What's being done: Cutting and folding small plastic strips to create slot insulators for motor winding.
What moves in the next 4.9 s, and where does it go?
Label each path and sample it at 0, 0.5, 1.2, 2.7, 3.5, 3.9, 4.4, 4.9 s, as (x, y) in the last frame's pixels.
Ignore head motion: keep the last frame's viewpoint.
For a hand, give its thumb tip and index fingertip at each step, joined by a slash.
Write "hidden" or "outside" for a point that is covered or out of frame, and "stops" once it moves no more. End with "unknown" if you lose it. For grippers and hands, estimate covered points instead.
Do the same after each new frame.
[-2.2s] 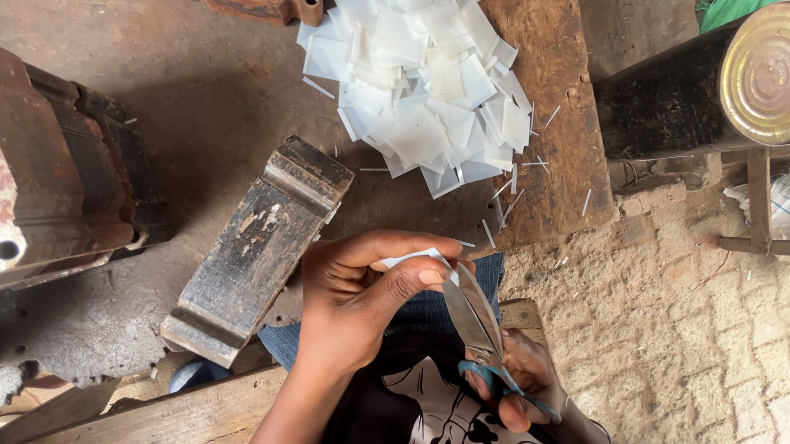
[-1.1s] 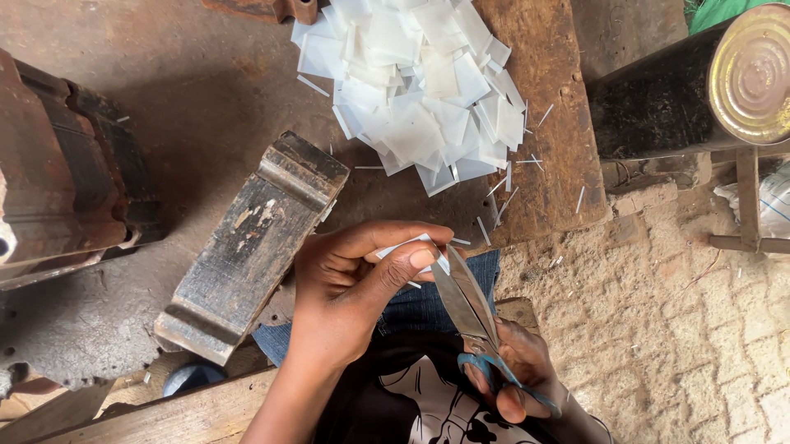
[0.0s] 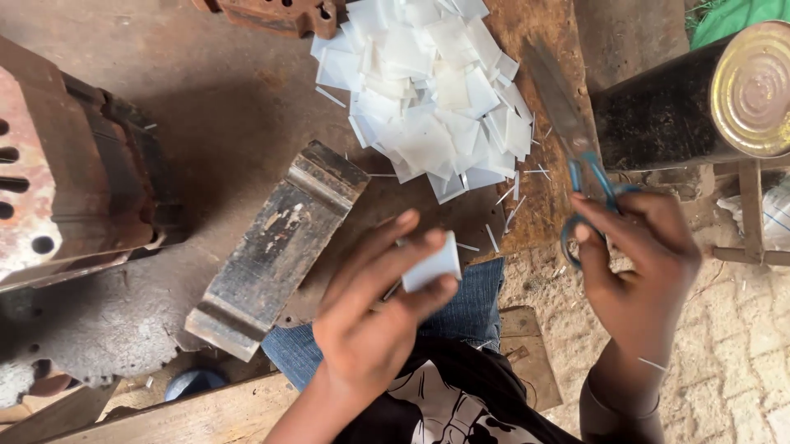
blue-handled metal scissors: (580, 148) (566, 134) (566, 134) (566, 134) (566, 134) (566, 145) (584, 240) (568, 260)
small white plastic piece: (433, 264) (470, 311) (354, 246) hidden hidden hidden hidden hidden
left hand: (441, 272)/(442, 270) (484, 342)/(475, 343) (157, 388)/(188, 406) (87, 398)/(224, 180) (220, 413)/(190, 319) (413, 215)/(432, 141) (423, 223)/(450, 166) (432, 208)/(453, 175)
right hand: (589, 226)/(585, 208) (491, 306)/(483, 290) (373, 255)/(377, 247) (346, 223)/(352, 217) (473, 224)/(480, 228) (572, 222)/(583, 210) (558, 310)/(578, 262) (533, 319)/(533, 296)

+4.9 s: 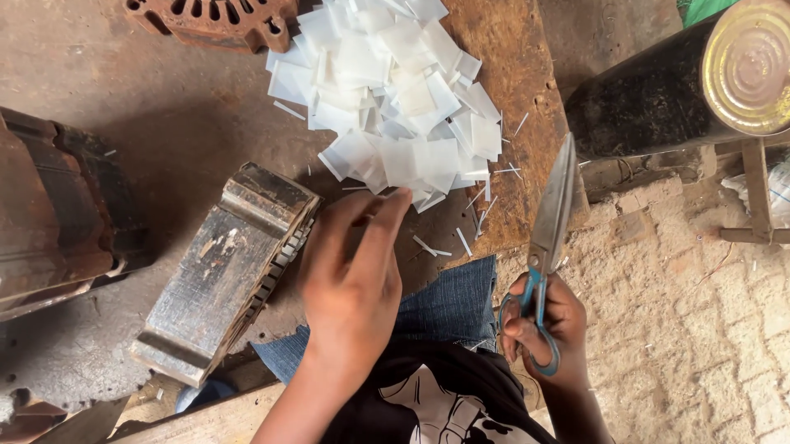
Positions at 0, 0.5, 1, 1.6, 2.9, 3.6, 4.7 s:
blue-handled metal scissors: (539, 259) (486, 347) (477, 359) (473, 361) (469, 363) (546, 164) (499, 146)
small white plastic piece: hidden (405, 245) (396, 273) (396, 276) (391, 281) (386, 277) (389, 352)
left hand: (385, 221)/(398, 188) (408, 262)/(413, 214) (410, 278)/(413, 252) (413, 282)/(416, 261) (404, 292)/(408, 263) (370, 284)/(377, 275) (387, 389)/(371, 359)
right hand: (509, 321)/(511, 296) outside/(489, 377) outside/(493, 376) (519, 426)/(495, 337) (512, 430)/(494, 340) (558, 247)/(555, 223) (424, 337)/(413, 330)

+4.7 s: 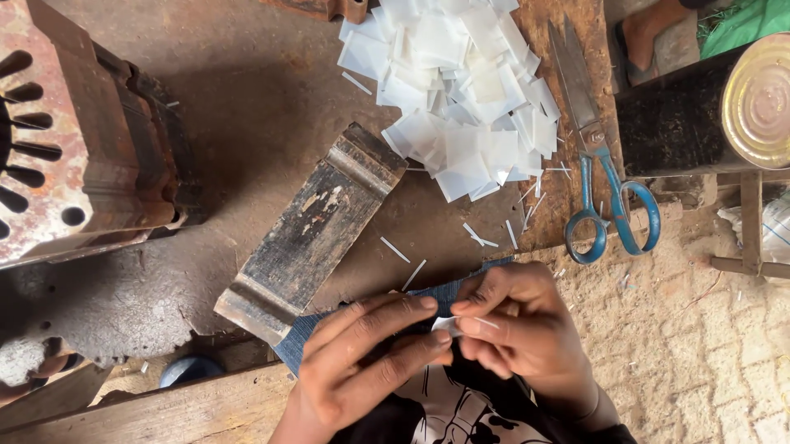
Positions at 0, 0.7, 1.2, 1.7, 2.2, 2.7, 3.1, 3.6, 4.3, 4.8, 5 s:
blue-handled metal scissors: (592, 138) (592, 138) (592, 138) (592, 138) (589, 178) (556, 294) (510, 360) (522, 368) (522, 361) (511, 360) (509, 357)
small white plastic piece: hidden hidden hidden hidden hidden (471, 238) (476, 250) (484, 273) (449, 254) (456, 258) (469, 259)
left hand: (448, 358)/(442, 326) (320, 375)/(267, 272) (361, 313)/(238, 221) (330, 256)/(263, 230) (457, 212)/(478, 157) (478, 249)/(467, 239) (455, 246)/(480, 215) (467, 276)/(482, 254) (461, 261)/(474, 234) (466, 266)/(474, 240) (470, 269)/(476, 245)
right hand: (474, 317)/(465, 309) (370, 252)/(362, 247) (357, 251)/(380, 243) (484, 226)/(491, 220) (585, 255)/(602, 226) (553, 369)/(521, 331) (546, 410)/(520, 338) (548, 429)/(541, 349) (546, 415)/(519, 340) (534, 426)/(529, 340) (532, 424)/(525, 330)

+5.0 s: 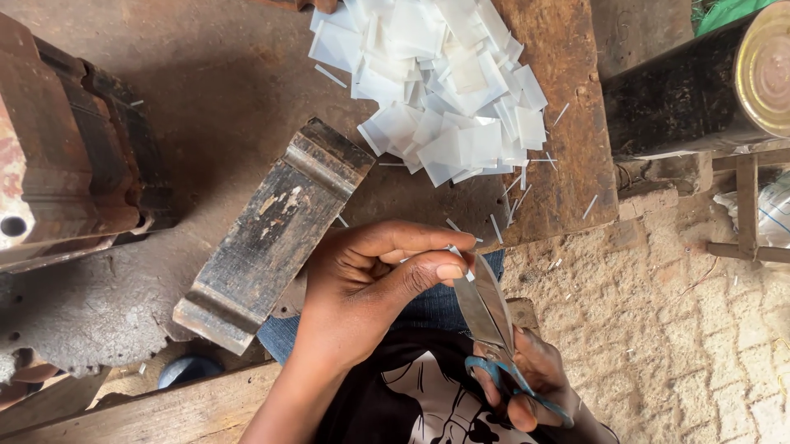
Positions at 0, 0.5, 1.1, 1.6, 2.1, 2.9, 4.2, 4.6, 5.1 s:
blue-handled metal scissors: (497, 353) (497, 347) (535, 341) (503, 353) (497, 338) (574, 97) (554, 101) stops
small white plastic piece: (451, 255) (443, 248) (439, 238) (447, 257) (442, 249) (428, 248) (376, 307) hidden hidden
left hand: (451, 266)/(458, 240) (443, 260)/(451, 240) (430, 251)/(425, 224) (453, 264)/(461, 235) (455, 254)/(463, 232) (433, 270)/(437, 263) (396, 345)/(365, 324) (213, 401)/(138, 301) (234, 378)/(191, 253)
right hand: (523, 419)/(515, 323) (506, 410)/(513, 319) (527, 411)/(555, 337) (525, 420)/(529, 332) (491, 402)/(509, 316) (574, 187)/(579, 155) (384, 316)/(383, 292) (324, 274)/(320, 270) (315, 274)/(311, 261)

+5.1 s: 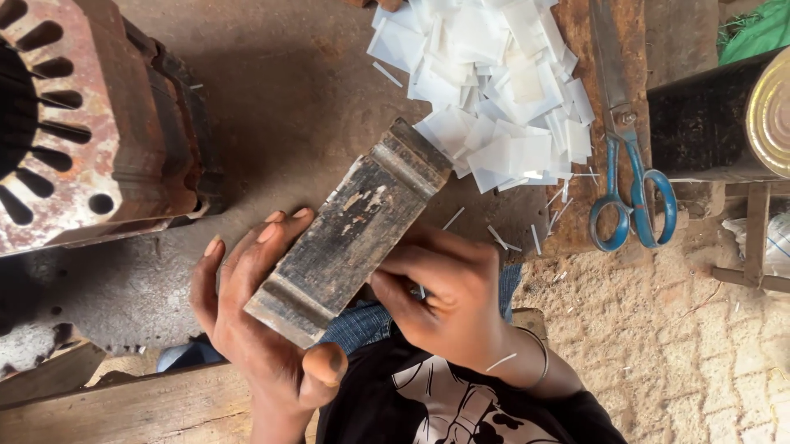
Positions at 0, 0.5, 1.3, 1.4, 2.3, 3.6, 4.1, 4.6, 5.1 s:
blue-handled metal scissors: (621, 121) (621, 121) (621, 121) (621, 121) (621, 121) (634, 147) (629, 259) (558, 372) (548, 370)
small white plastic piece: hidden hidden hidden hidden hidden hidden hidden (523, 253) (515, 270)
left hand: (326, 360)/(270, 237) (342, 344)/(278, 243) (408, 348)/(389, 324) (404, 345)/(386, 322) (333, 351)/(268, 239) (498, 219)/(523, 162) (516, 182)/(515, 158) (518, 247)/(530, 220) (522, 275)/(530, 248)
right hand: (371, 269)/(371, 255) (366, 273)/(378, 275) (400, 341)/(406, 296) (397, 349)/(400, 305) (351, 279)/(365, 261) (621, 231)/(631, 221) (591, 321)/(616, 278) (562, 374)/(543, 348) (555, 436)/(557, 350)

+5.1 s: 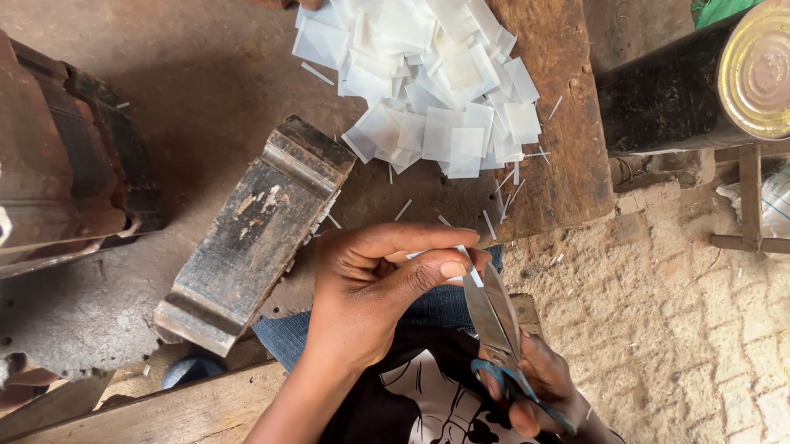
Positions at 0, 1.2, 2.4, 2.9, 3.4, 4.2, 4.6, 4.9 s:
blue-handled metal scissors: (504, 356) (502, 348) (502, 344) (495, 353) (488, 358) (578, 275) (571, 122) (554, 117)
small white plastic piece: (449, 260) (446, 247) (437, 246) (422, 247) (421, 266) (438, 249) (444, 293) (440, 305)
left hand: (456, 265)/(464, 235) (458, 255)/(461, 222) (426, 245)/(417, 215) (436, 247)/(448, 213) (438, 273)/(446, 244) (427, 259)/(443, 237) (459, 317)/(443, 314) (455, 331)/(443, 330)
right hand: (527, 421)/(524, 333) (525, 418)/(525, 330) (502, 411)/(522, 325) (523, 416)/(514, 329) (509, 422)/(513, 334) (543, 313)/(549, 300) (574, 208)/(574, 184) (566, 213)/(575, 187)

